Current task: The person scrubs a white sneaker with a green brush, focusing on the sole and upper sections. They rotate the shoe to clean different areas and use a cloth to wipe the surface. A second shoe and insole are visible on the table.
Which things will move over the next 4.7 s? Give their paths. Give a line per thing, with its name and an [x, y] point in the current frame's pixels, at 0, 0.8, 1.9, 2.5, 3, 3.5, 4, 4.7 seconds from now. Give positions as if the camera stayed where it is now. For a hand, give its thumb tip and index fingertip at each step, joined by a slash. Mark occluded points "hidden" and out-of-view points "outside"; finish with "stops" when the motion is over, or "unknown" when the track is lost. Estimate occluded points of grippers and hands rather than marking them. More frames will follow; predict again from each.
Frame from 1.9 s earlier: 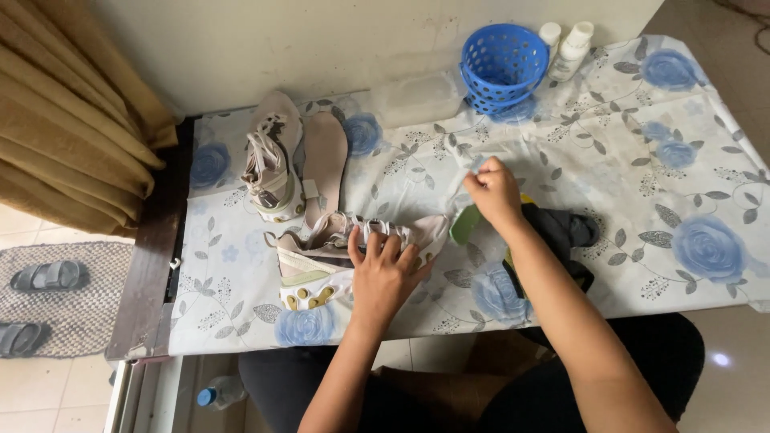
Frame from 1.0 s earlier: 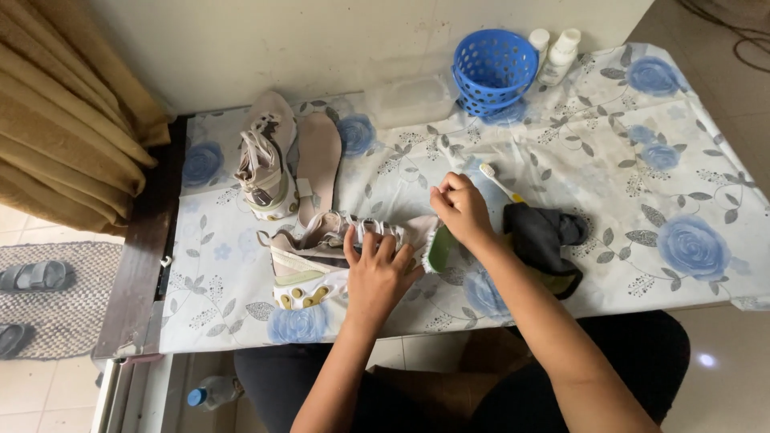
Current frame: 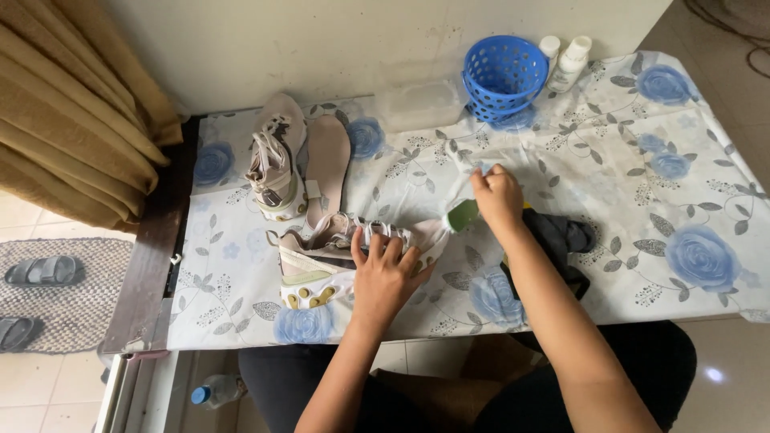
green scrubbing brush: [462, 215] [453, 239] [458, 234] [456, 235] [459, 226] [449, 255] [456, 223] [451, 235]
right hand: [475, 174]/[485, 195] [449, 187]/[457, 198] [460, 190]/[470, 207] [464, 182]/[469, 195] [467, 177]/[473, 195] [440, 197]/[455, 220] [460, 176]/[472, 198] [455, 181]/[465, 199]

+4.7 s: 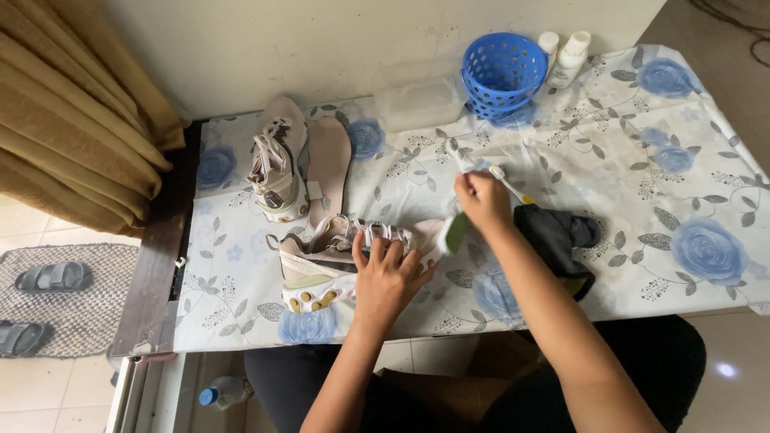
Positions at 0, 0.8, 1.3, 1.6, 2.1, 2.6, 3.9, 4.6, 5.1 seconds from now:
white and beige sneaker: [354, 260] [350, 260] [348, 263] [350, 266] [348, 270] [402, 275] [364, 247] [394, 222] [398, 215]
green scrubbing brush: [454, 232] [465, 221] [435, 260] [453, 242] [437, 266] [557, 230] [402, 258] [443, 253] [418, 273]
left hand: [426, 258]/[412, 261] [424, 258]/[407, 260] [412, 262]/[408, 265] [426, 272]/[412, 265] [417, 265]/[410, 267] [427, 335]/[401, 303] [357, 323]/[331, 308] [401, 296]/[380, 289] [396, 286]/[376, 285]
right hand: [456, 178]/[467, 196] [475, 174]/[488, 192] [442, 204]/[458, 223] [472, 193]/[485, 211] [453, 210]/[468, 233] [558, 204]/[535, 251] [402, 226]/[419, 253] [455, 215]/[465, 246] [423, 229]/[444, 256]

